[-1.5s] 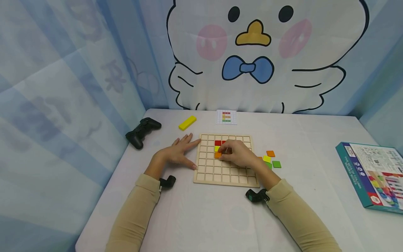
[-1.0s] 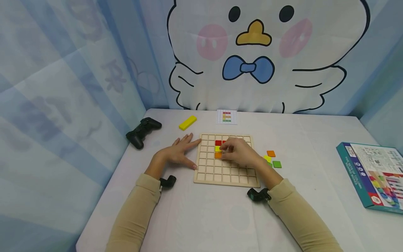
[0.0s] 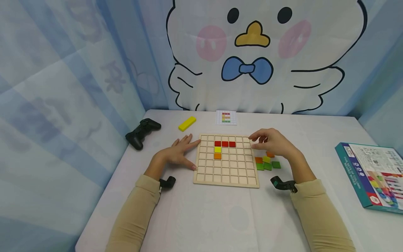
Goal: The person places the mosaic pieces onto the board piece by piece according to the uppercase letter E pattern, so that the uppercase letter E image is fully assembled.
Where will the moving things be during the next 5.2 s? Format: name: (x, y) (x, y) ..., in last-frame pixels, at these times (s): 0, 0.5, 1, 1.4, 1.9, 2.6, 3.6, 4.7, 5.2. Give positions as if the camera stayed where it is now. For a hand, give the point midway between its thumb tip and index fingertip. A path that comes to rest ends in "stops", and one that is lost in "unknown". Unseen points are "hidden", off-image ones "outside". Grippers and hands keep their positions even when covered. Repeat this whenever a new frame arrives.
orange square tile: (259, 160) (259, 160) (258, 160) (257, 157) (257, 155) (257, 152) (242, 142) (226, 154) (225, 156)
right hand: (251, 143) (257, 154) (258, 158) (257, 156) (257, 154) (256, 151) (244, 143) (228, 155) (227, 157)

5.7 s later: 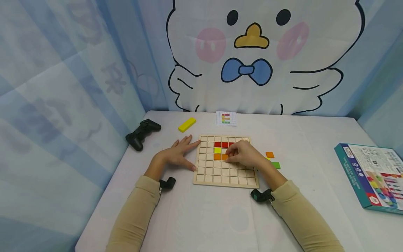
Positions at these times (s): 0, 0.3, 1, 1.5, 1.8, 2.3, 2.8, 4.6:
orange square tile: (269, 155) (269, 155) (269, 155) (269, 155) (269, 155) (269, 155) (269, 154) (256, 144)
right hand: (227, 158) (227, 157) (240, 146) (252, 142) (260, 143) (266, 149) (267, 154) (257, 143)

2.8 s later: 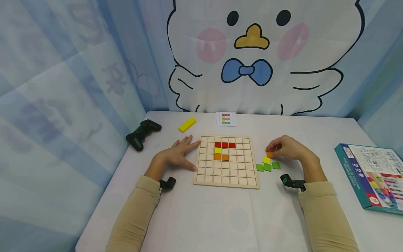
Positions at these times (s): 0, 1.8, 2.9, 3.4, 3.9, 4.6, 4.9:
orange square tile: (269, 155) (257, 145) (237, 153) (233, 156) stops
right hand: (268, 154) (258, 143) (239, 153) (235, 157) (235, 159) (244, 148) (254, 147)

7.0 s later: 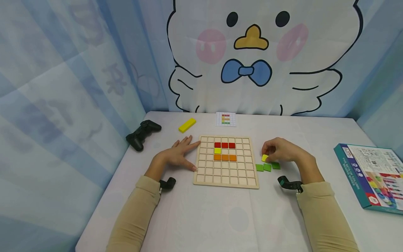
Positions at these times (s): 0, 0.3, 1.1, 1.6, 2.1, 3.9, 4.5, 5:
yellow square tile: (264, 157) (263, 156) (252, 145) (242, 146) (229, 150) (217, 163) stops
right hand: (265, 158) (263, 154) (253, 145) (243, 147) (230, 151) (217, 164) (222, 158) (244, 146)

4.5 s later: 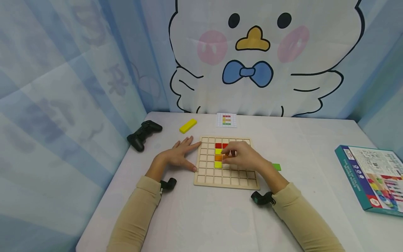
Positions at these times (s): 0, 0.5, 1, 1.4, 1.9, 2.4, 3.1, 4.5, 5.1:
green square tile: (277, 167) (277, 167) (277, 167) (277, 167) (276, 167) (275, 166) (274, 162) (243, 151) (230, 154)
right hand: (223, 159) (245, 147) (262, 145) (268, 154) (274, 164) (274, 167) (273, 162) (242, 150) (232, 154)

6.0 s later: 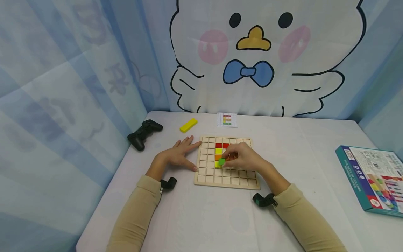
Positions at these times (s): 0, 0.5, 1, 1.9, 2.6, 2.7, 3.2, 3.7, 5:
green square tile: (222, 162) (219, 167) (218, 170) stops
right hand: (223, 163) (220, 168) (220, 171) (220, 172) (236, 154) (238, 153) (250, 154) (259, 162) (260, 166)

